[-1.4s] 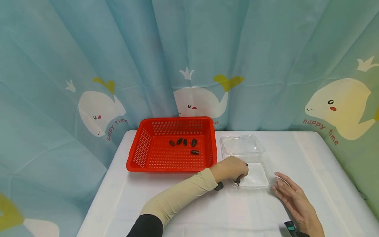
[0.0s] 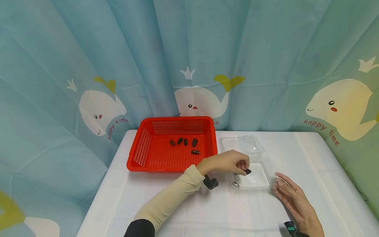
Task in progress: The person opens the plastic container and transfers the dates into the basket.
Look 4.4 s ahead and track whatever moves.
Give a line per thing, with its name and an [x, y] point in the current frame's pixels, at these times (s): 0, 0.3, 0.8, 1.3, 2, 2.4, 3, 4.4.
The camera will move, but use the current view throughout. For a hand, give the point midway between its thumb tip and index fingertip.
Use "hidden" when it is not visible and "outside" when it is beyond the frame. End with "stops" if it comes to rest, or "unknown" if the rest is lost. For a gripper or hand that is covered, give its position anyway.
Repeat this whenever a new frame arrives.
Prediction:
dark brown date: [248, 171] [242, 165] [226, 149] [203, 140] [187, 143] [187, 150] stops
left hand: [245, 173] [241, 168] [226, 152] [203, 142] [187, 144] [185, 149] [186, 151] [203, 152]

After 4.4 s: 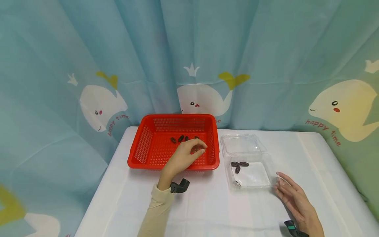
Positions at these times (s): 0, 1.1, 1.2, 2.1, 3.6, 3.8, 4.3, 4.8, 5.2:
dark brown date: [237, 184] hidden hidden hidden hidden hidden [228, 156] [206, 142] [190, 140]
left hand: [206, 151] [243, 185] [244, 185] [243, 187] [242, 182] [244, 176] [233, 157] [210, 143] [193, 138]

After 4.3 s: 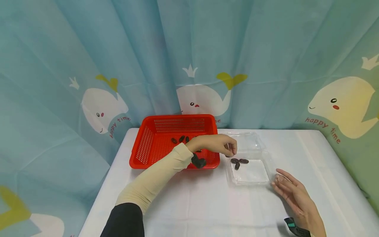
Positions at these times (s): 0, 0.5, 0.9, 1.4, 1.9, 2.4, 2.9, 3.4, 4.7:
dark brown date: [228, 155] [206, 142] [190, 140] [179, 140] [181, 145] [184, 148] stops
clear plastic clamshell container: [248, 161] [247, 160] [247, 160] [249, 161] [254, 162] [259, 163] [256, 162] stops
left hand: [233, 156] [210, 143] [193, 138] [180, 138] [182, 143] [185, 145] [185, 146] [185, 148] [185, 132]
right hand: [279, 174] [277, 174] [276, 174] [279, 175] [285, 179] [290, 180] [288, 176] stops

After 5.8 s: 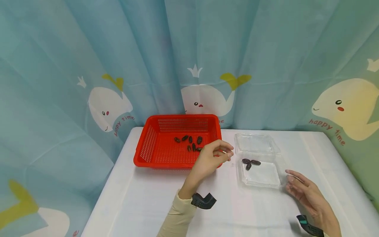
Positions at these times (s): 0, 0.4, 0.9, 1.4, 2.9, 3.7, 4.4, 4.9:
dark brown date: [249, 167] [249, 167] [249, 167] hidden [258, 168] [258, 166] [250, 162] [228, 150]
left hand: [233, 152] [247, 158] [251, 160] [251, 163] [255, 170] [257, 169] [248, 164] [227, 152]

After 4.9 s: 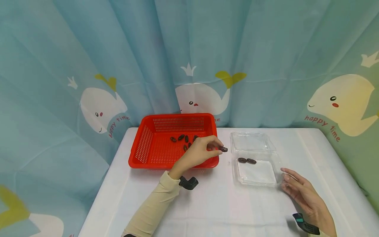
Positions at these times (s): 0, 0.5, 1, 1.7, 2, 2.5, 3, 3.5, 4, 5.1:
dark brown date: [223, 149] [202, 141] [182, 132] [169, 132] [166, 137] stops
left hand: [223, 151] [201, 143] [182, 133] [168, 131] [166, 135] [167, 137] [166, 135] [165, 125] [170, 122] [213, 141]

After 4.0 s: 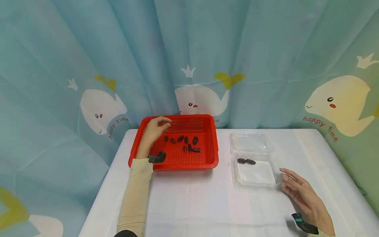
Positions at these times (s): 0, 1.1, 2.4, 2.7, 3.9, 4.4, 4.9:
dark brown date: [242, 161] [242, 161] [242, 161] [242, 164] [245, 174] [245, 175] [247, 177]
left hand: [170, 123] [213, 141] [253, 162] [255, 163] [251, 166] [247, 175] [247, 179]

